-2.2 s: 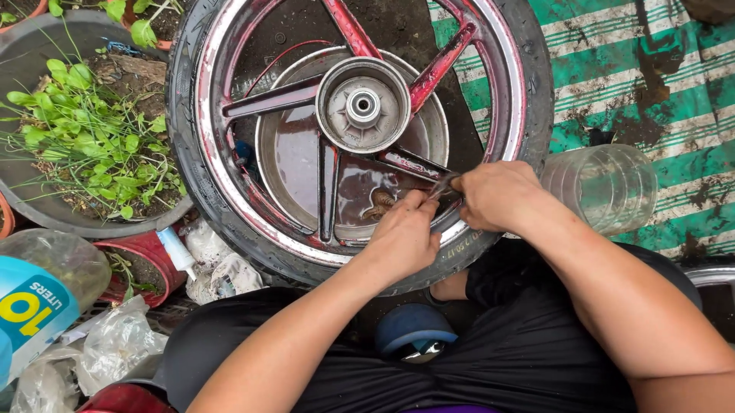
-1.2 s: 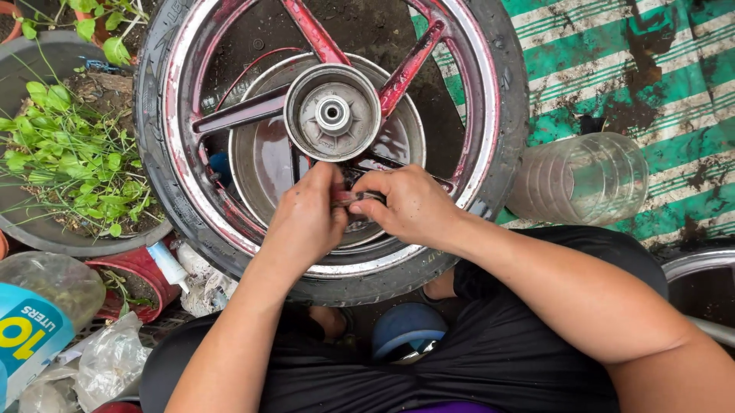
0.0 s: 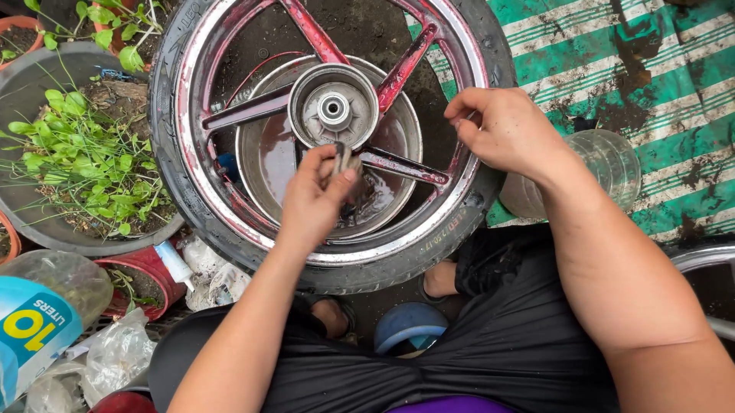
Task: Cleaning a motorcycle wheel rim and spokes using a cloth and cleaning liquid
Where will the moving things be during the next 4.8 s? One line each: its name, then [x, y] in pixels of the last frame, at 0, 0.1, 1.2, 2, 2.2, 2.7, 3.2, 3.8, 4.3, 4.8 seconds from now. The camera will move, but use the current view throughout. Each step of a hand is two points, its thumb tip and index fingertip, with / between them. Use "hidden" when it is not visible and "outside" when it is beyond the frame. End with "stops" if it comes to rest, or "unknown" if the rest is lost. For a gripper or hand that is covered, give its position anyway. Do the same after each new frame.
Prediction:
red-spoked motorcycle wheel: [333, 109] [333, 109] [333, 109] [333, 109] [333, 109] [332, 109] [324, 110] [311, 112] [315, 113] [304, 118]
stained brownish cloth: [346, 168] [354, 164] [377, 191] [434, 162] [410, 163] [355, 190] [355, 190] [355, 190] [370, 174] [369, 174]
left hand: [354, 173]/[344, 151] [375, 180]/[353, 148] [449, 201]/[434, 152] [457, 175]/[427, 126] [421, 176]/[387, 120] [348, 176]/[342, 173] [337, 130]/[324, 164] [282, 142]/[330, 177] [297, 155]/[305, 173] [302, 176]/[290, 162]
right hand: [463, 126]/[452, 121] [462, 129]/[452, 124] [477, 148]/[479, 146] [497, 150]/[489, 127] [503, 151]/[491, 143] [475, 109]/[511, 57] [469, 133]/[514, 123] [396, 181]/[382, 173] [377, 175]/[393, 166] [359, 182]/[375, 179]

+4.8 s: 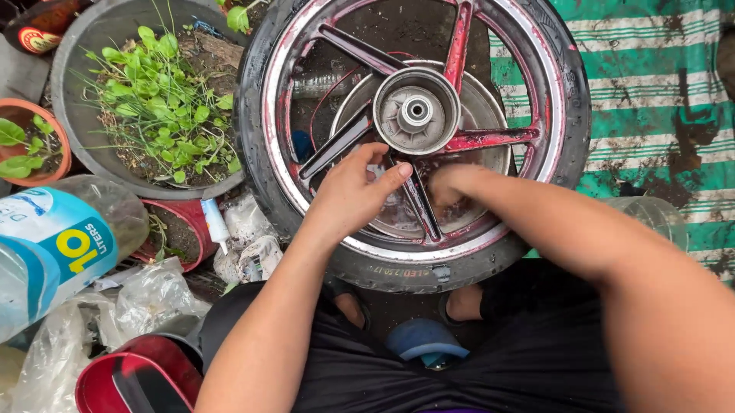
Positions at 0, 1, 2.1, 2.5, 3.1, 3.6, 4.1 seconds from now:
stained brownish cloth: [442, 182] [461, 181] [415, 188] [414, 187] [431, 215] [434, 228] [430, 231]
left hand: [411, 165]/[386, 150] [442, 158]/[452, 148] [389, 164]/[390, 151] [393, 162]/[391, 147] [415, 188]/[409, 168] [417, 203]/[408, 182] [408, 200]/[402, 176]
right hand: [420, 187]/[433, 188] [464, 212]/[470, 189] [427, 220]/[417, 202] [420, 209]/[410, 187] [444, 247]/[449, 240] [450, 254]/[453, 247] [449, 247]/[442, 243]

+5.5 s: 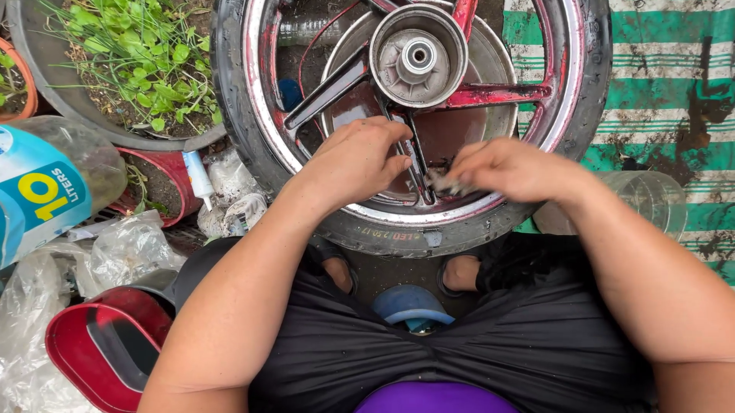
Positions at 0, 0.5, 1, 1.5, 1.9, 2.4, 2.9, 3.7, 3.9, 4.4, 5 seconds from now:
stained brownish cloth: [448, 181] [447, 185] [442, 187] [443, 187] [445, 183] hidden hidden [472, 135] [460, 132] [410, 166] hidden
left hand: [405, 157]/[405, 137] [399, 167]/[397, 142] [414, 167]/[412, 144] [404, 166]/[404, 141] [398, 164]/[397, 137] [417, 99]/[367, 94] [403, 59]/[371, 72] [428, 158]/[431, 160] [446, 166]/[440, 157] [410, 159]/[409, 148] [366, 104]/[363, 83]
right hand: [461, 179]/[450, 194] [464, 203]/[481, 206] [443, 200]/[440, 199] [449, 188]/[444, 196] [463, 195]/[462, 195] [444, 199]/[444, 204] [403, 204]/[404, 201] [489, 146]/[462, 118] [485, 153]/[466, 111] [410, 175]/[418, 184] [395, 161]/[402, 165]

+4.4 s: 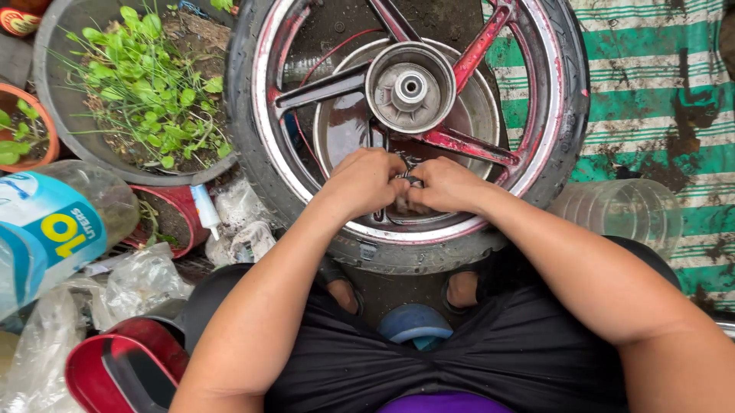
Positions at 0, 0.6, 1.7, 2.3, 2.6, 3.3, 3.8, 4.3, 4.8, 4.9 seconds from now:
stained brownish cloth: [405, 189] hidden hidden [410, 139] [412, 142] [417, 151] [419, 141] [413, 140] [405, 141] [405, 140]
left hand: [404, 182]/[403, 172] [358, 137]/[355, 118] [382, 151]/[377, 129] [374, 156]/[373, 132] [386, 158]/[384, 137] [369, 143]/[374, 125] [368, 139]/[372, 116] stops
right hand: [407, 198]/[415, 205] [392, 184]/[400, 187] [397, 146]/[400, 150] [410, 158]/[405, 147] [398, 151]/[406, 159] [414, 144]/[419, 129] [422, 119]/[433, 118] [413, 139]/[428, 132] [415, 129]/[417, 125] [418, 134]/[416, 127]

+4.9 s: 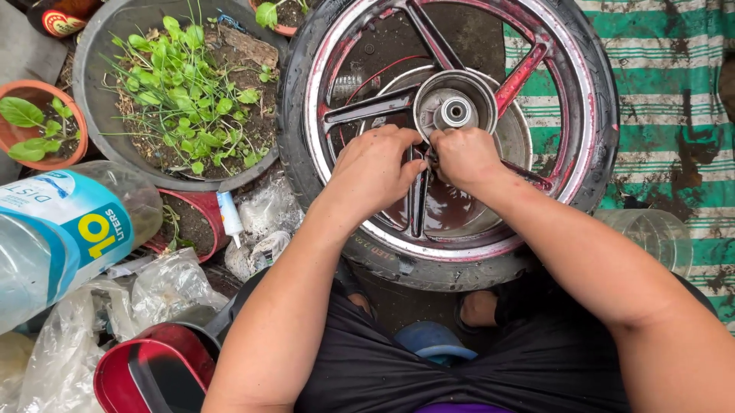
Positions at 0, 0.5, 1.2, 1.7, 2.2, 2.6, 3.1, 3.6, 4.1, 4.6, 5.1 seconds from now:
stained brownish cloth: [433, 161] [468, 166] [478, 161] [449, 167] [474, 173] [484, 209] [457, 192] [481, 187] [465, 159] [475, 175] [478, 173]
left hand: [416, 163]/[417, 141] [412, 163]/[413, 142] [416, 167]/[415, 146] [428, 173]/[426, 155] [438, 195]/[437, 174] [447, 210]/[450, 196] [448, 198]/[452, 179] [448, 158]/[456, 139] [441, 161]/[439, 141] [433, 174]/[430, 154] [437, 179]/[435, 157]
right hand: [445, 156]/[445, 149] [492, 158]/[480, 136] [496, 154]/[486, 144] [461, 163]/[475, 138] [493, 178]/[491, 159] [515, 207]/[505, 204] [457, 213]/[473, 226] [502, 185]/[489, 184] [460, 194]/[464, 179] [483, 189]/[486, 183] [478, 190]/[488, 178]

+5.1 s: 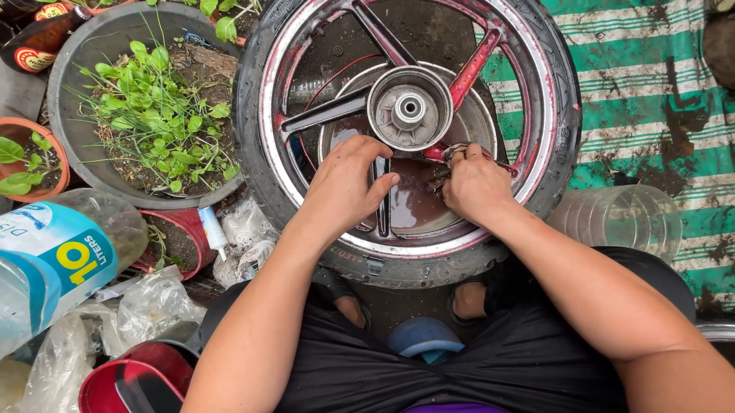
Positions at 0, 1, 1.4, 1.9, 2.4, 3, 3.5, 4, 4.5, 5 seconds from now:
stained brownish cloth: [448, 166] [460, 169] [438, 169] [436, 182] [425, 201] [433, 202] [438, 193] [451, 184] [442, 173] [446, 178]
left hand: [394, 178]/[391, 157] [408, 184]/[408, 165] [399, 185]/[398, 164] [404, 181]/[404, 160] [399, 187]/[400, 166] [405, 193]/[419, 157] [419, 195]/[417, 189] [419, 208]/[412, 205] [444, 194]/[434, 177] [416, 193]/[427, 170]
right hand: [449, 184]/[459, 171] [465, 174]/[459, 151] [439, 188]/[441, 151] [443, 176]/[447, 152] [431, 201]/[421, 196] [449, 203]/[428, 192] [458, 212]/[449, 188] [470, 177]/[466, 182] [431, 193]/[437, 188] [472, 181]/[478, 147]

